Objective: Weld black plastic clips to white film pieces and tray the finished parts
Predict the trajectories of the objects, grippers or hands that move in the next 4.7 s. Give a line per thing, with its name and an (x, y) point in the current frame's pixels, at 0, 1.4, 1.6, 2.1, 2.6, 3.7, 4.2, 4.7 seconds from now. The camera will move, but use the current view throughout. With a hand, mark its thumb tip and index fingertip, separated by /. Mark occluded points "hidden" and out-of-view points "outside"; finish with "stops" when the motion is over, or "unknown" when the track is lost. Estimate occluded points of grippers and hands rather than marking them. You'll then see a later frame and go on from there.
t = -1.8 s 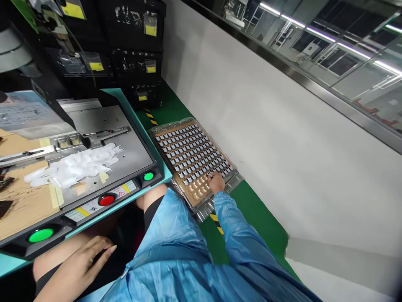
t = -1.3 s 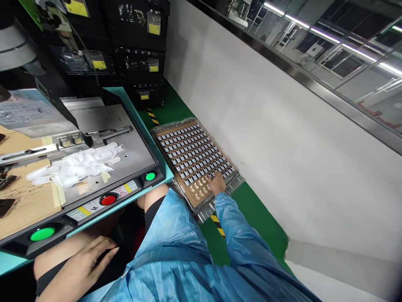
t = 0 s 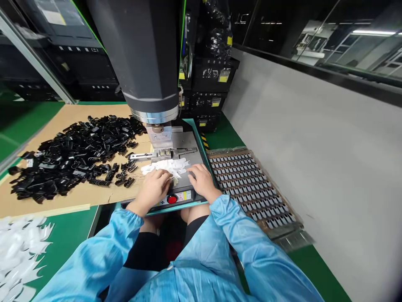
black plastic clip: hidden hidden hidden hidden (117, 175) (161, 152) stops
black plastic clip: hidden hidden hidden hidden (125, 166) (167, 152) stops
left hand: (169, 180)/(172, 177) (162, 158)/(165, 153) (164, 159)/(165, 151) (128, 173)/(128, 167) (120, 183)/(120, 181) (163, 153)/(162, 152) (157, 163)/(155, 154) (133, 202)/(140, 186)
right hand: (191, 175)/(187, 172) (171, 154)/(168, 152) (169, 157)/(166, 151) (162, 162)/(159, 155) (130, 174)/(130, 168) (168, 154)/(169, 150) (181, 163)/(178, 153) (207, 189)/(200, 179)

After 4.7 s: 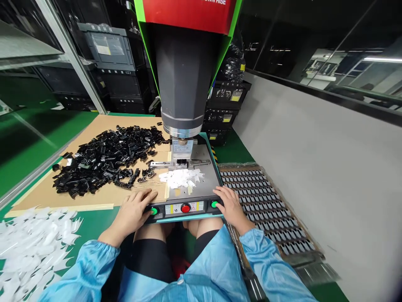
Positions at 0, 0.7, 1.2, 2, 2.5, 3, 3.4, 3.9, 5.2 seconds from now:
black plastic clip: (180, 162) (180, 162) (180, 162) (180, 162) (180, 162) (180, 162) (180, 161) (180, 196) (180, 206)
black plastic clip: (185, 162) (185, 162) (185, 162) (185, 162) (185, 162) (185, 162) (185, 161) (186, 195) (186, 205)
left hand: (149, 207)/(157, 193) (171, 189)/(170, 181) (170, 190)/(168, 182) (171, 184)/(170, 177) (174, 183)/(173, 177) (178, 166)/(177, 162) (183, 161)/(182, 160) (181, 202)/(178, 194) (181, 208)/(180, 204)
right hand: (219, 203)/(213, 191) (192, 178)/(192, 176) (194, 175)/(194, 176) (198, 176)/(199, 177) (200, 173)/(200, 174) (191, 167)/(192, 162) (184, 162)/(185, 161) (186, 202)/(186, 192) (186, 209)/(189, 203)

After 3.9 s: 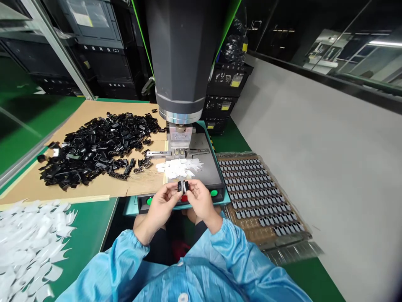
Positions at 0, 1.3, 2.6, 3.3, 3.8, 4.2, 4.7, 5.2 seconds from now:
black plastic clip: (180, 186) (180, 196) (181, 199) (200, 225) (278, 239) (273, 235) (271, 235) (266, 232)
black plastic clip: (186, 185) (187, 195) (195, 199) (207, 229) (282, 240) (276, 235) hidden hidden
left hand: (181, 192)/(178, 184) (182, 198)/(180, 194) (179, 199)/(182, 193) (197, 230)/(195, 223) (196, 231)/(194, 225) stops
right hand: (186, 191)/(186, 182) (187, 199)/(189, 193) (194, 198)/(194, 191) (202, 230)/(203, 221) (278, 243)/(279, 237) (272, 239)/(275, 236) (270, 241)/(270, 232) (267, 236)/(267, 230)

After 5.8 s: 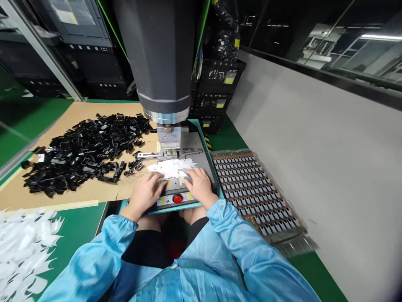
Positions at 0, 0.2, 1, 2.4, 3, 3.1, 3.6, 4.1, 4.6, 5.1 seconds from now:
black plastic clip: hidden hidden hidden hidden (120, 164) (120, 164) (131, 171) (167, 152) stops
black plastic clip: hidden hidden hidden hidden (129, 164) (129, 163) (141, 158) (172, 151) stops
left hand: (165, 183)/(165, 178) (166, 180)/(167, 177) (158, 174)/(159, 174) (168, 161)/(170, 154) (129, 175)/(130, 173) (128, 175)/(130, 173) (130, 175)/(132, 173) (167, 154)/(167, 152) (165, 161)/(163, 152) (141, 201)/(147, 185)
right hand: (185, 180)/(184, 174) (183, 176)/(181, 174) (186, 173)/(184, 173) (181, 159)/(173, 151) (134, 170)/(139, 162) (133, 168)/(140, 161) (149, 163)/(146, 160) (175, 154)/(175, 150) (182, 160)/(181, 151) (211, 190)/(205, 177)

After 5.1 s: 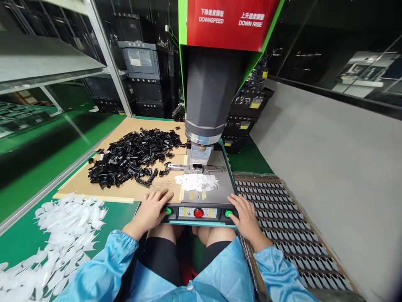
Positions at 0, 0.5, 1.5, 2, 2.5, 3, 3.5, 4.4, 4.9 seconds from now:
black plastic clip: (196, 167) (196, 167) (196, 167) (193, 165) (195, 199) (192, 205) (195, 209) (231, 253) (274, 267)
black plastic clip: (201, 167) (201, 167) (201, 167) (205, 166) (201, 199) (206, 205) (208, 209) (240, 261) (279, 268)
left hand: (165, 209)/(173, 195) (164, 174)/(160, 172) (191, 171)/(187, 163) (197, 168)/(195, 167) (197, 205)/(195, 197) (192, 206)/(192, 201) (192, 208)/(196, 202) (214, 261)/(211, 255) (210, 253)/(207, 251)
right hand: (233, 213)/(227, 197) (230, 211)/(227, 197) (206, 173)/(209, 162) (202, 169)/(202, 165) (199, 204)/(201, 194) (206, 205)/(207, 196) (208, 209)/(205, 200) (233, 261)/(233, 250) (273, 271)/(275, 266)

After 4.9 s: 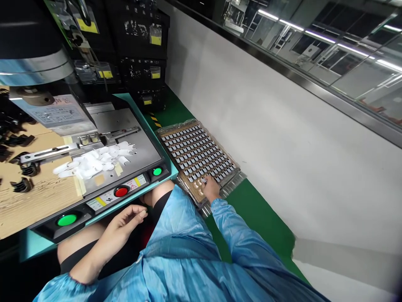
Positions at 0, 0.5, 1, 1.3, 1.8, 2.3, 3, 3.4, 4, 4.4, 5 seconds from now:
black plastic clip: hidden hidden hidden hidden hidden hidden hidden hidden outside (23, 180) (84, 135)
black plastic clip: hidden hidden hidden (24, 180) (24, 180) (24, 180) (24, 180) (24, 180) (16, 160) (28, 160) (90, 133)
white film piece: hidden hidden hidden hidden hidden (91, 151) (89, 136) (83, 135) (81, 135) (81, 135) hidden
white film piece: hidden hidden hidden hidden hidden (130, 140) (95, 133) (90, 133) (90, 132) (90, 132) hidden
left hand: (145, 212)/(146, 210) (144, 211)/(146, 210) (144, 211)/(145, 210) (135, 202)/(138, 202) (123, 160)/(127, 158) (92, 154)/(94, 156) (93, 142)/(91, 138) (90, 147)/(88, 139) (18, 180)/(21, 178) (16, 185)/(25, 175) (85, 140)/(87, 137)
right hand: (204, 183)/(205, 179) (207, 181)/(208, 174) (206, 178)/(206, 175) (195, 168)/(195, 164) (129, 151)/(123, 148) (133, 140)/(127, 137) (101, 140)/(91, 136) (103, 142)/(91, 134) (23, 167)/(24, 157) (37, 161)/(29, 160) (96, 138)/(95, 132)

